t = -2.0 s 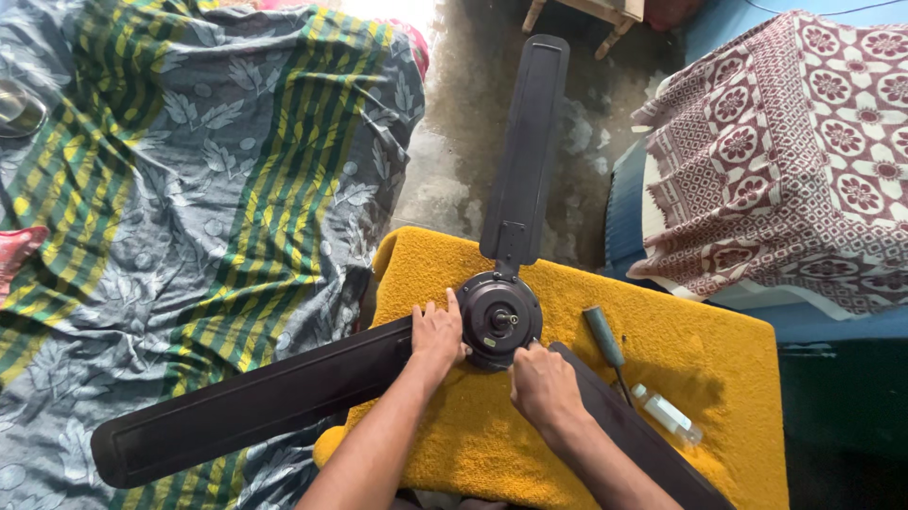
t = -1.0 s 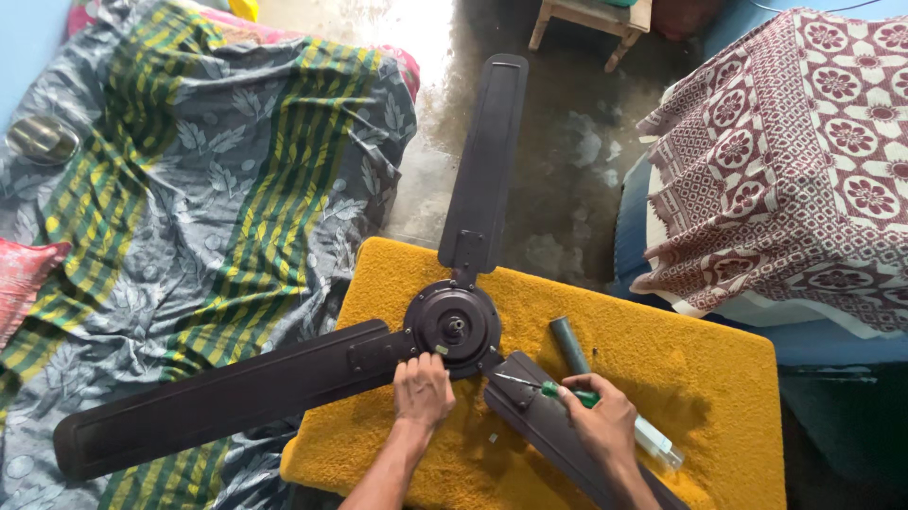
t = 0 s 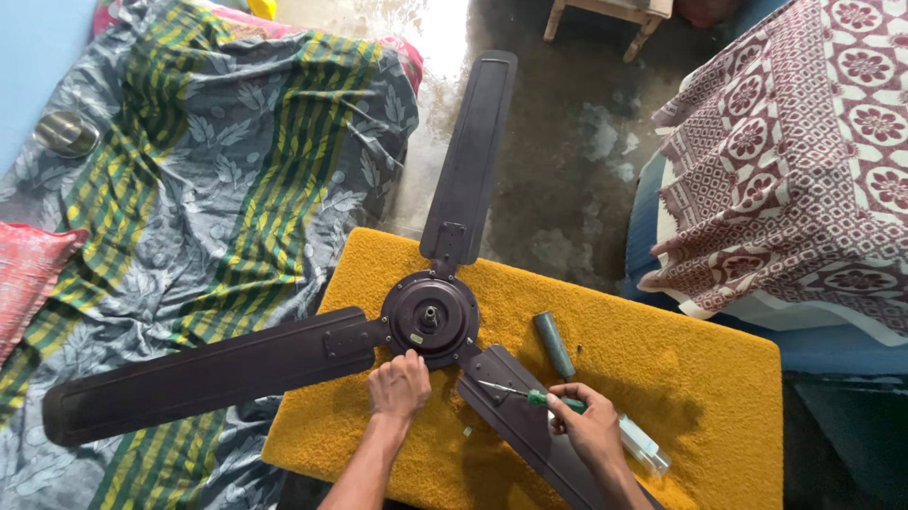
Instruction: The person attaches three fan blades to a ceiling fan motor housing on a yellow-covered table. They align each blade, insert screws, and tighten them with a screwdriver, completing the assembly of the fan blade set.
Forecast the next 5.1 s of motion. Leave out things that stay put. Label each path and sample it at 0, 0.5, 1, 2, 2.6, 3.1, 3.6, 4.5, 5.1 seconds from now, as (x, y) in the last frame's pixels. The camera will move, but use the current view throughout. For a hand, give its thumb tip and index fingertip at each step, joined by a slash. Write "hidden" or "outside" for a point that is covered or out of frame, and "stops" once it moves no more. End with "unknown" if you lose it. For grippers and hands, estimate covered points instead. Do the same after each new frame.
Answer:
green-handled screwdriver: (533, 397) (533, 402) (531, 402) (523, 403) (523, 404) (527, 405) (527, 404) (580, 413) (656, 455)
small metal screw: hidden hidden hidden hidden hidden hidden (429, 358) (489, 356) (593, 352)
left hand: (418, 360)/(408, 354) (420, 364)/(407, 358) (416, 362)/(402, 344) (427, 362)/(415, 369) (425, 362)/(414, 348) (425, 360)/(415, 359) (431, 361)/(418, 365) (487, 362)/(487, 350) (590, 348)/(584, 337)
right hand: (551, 400)/(552, 397) (549, 402)/(548, 400) (549, 404)/(548, 402) (540, 406)/(539, 403) (541, 405)/(539, 402) (543, 406)/(542, 403) (543, 406)/(544, 404) (615, 402)/(597, 401) (669, 405)/(656, 416)

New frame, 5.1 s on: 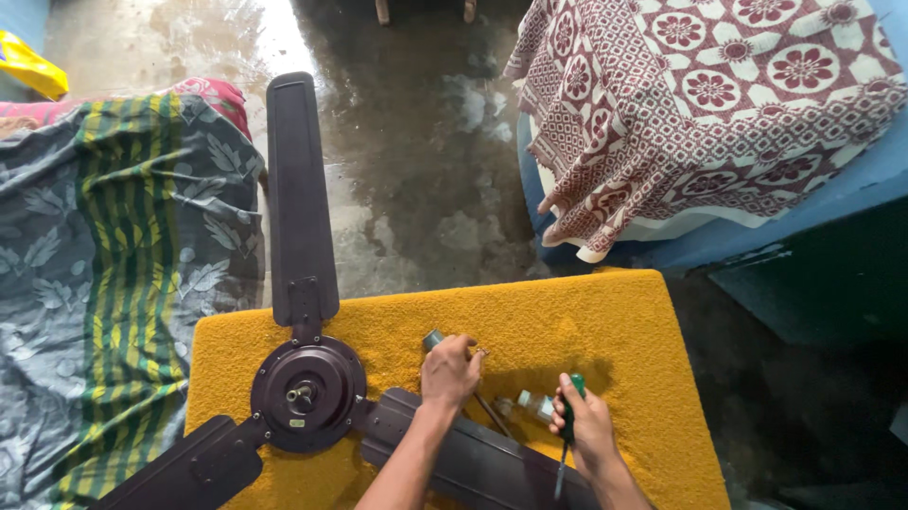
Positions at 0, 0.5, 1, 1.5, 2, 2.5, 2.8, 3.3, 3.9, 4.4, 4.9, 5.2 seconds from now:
green-handled screwdriver: (566, 433) (473, 391) (289, 385) (273, 375) (272, 373) (269, 374) (265, 375) (281, 358) (284, 359) (280, 361) stops
left hand: (476, 353)/(467, 343) (293, 388)/(291, 378) (304, 403)/(273, 369) (300, 404)/(272, 367) (299, 404)/(271, 368) (301, 404)/(273, 368) stops
right hand: (564, 379)/(558, 393) (482, 381)/(483, 379) (285, 392)/(311, 378) (260, 380)/(286, 361) (257, 380)/(285, 360) (254, 379)/(284, 364) (258, 384)/(285, 376) (277, 357)/(301, 342) (279, 366)/(298, 351) (273, 371)/(294, 359) (270, 372)/(290, 360) (267, 372)/(287, 362)

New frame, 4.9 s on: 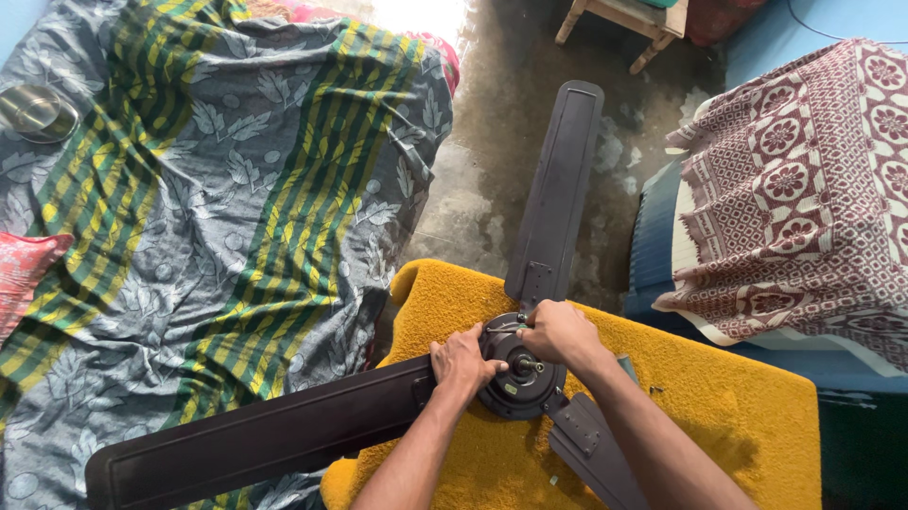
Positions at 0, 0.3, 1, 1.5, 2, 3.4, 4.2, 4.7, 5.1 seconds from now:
green-handled screwdriver: (524, 327) (523, 326) (515, 330) (505, 326) (507, 325) (573, 421) (579, 434) stops
left hand: (506, 368)/(478, 325) (506, 369)/(478, 325) (505, 367)/(479, 331) (502, 367)/(478, 335) (504, 369)/(480, 333) (472, 329)/(463, 317) (471, 321)/(456, 322) (462, 324)/(449, 325) (459, 322)/(447, 333)
right hand: (521, 335)/(530, 331) (522, 335)/(530, 332) (514, 332)/(524, 329) (519, 346)/(528, 342) (515, 328)/(512, 324) (580, 425)/(575, 420) (585, 437)/(577, 434) stops

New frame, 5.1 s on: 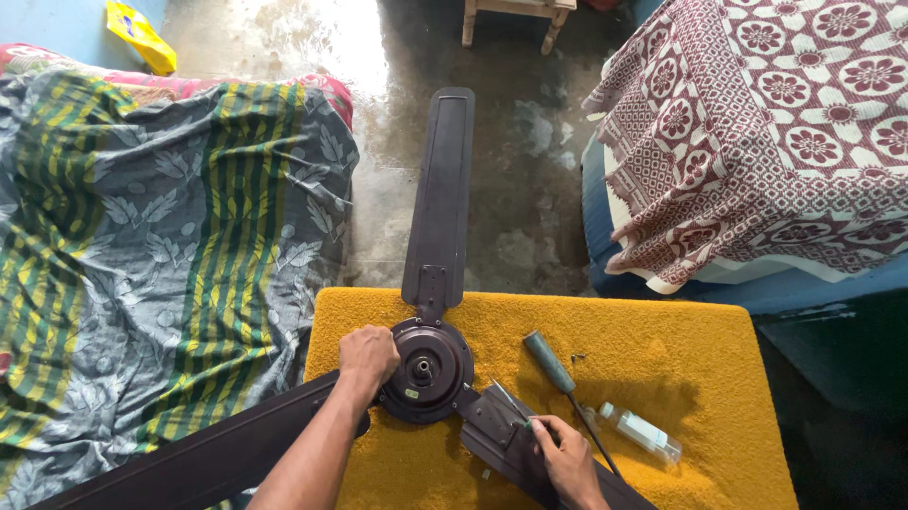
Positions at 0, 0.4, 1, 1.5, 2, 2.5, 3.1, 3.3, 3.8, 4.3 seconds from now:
green-handled screwdriver: (529, 421) (527, 422) (523, 420) (524, 424) (521, 429) (511, 433) (507, 420) (515, 411) (511, 370) (528, 366)
small metal screw: hidden hidden hidden hidden hidden hidden hidden (401, 326) (521, 376) (593, 361)
left hand: (389, 338)/(381, 352) (394, 336)/(384, 342) (392, 339)/(385, 343) (398, 334)/(387, 346) (395, 335)/(384, 342) (396, 336)/(387, 337) (397, 334)/(387, 341) (399, 325)/(392, 332) (521, 376)/(513, 369) (598, 364)/(590, 355)
right hand: (536, 425)/(532, 424) (533, 424)/(529, 424) (530, 423)/(525, 421) (532, 428)/(527, 427) (529, 431)/(524, 431) (519, 437)/(513, 436) (513, 421)/(507, 422) (517, 412)/(514, 410) (527, 375)/(527, 363) (593, 360)/(588, 354)

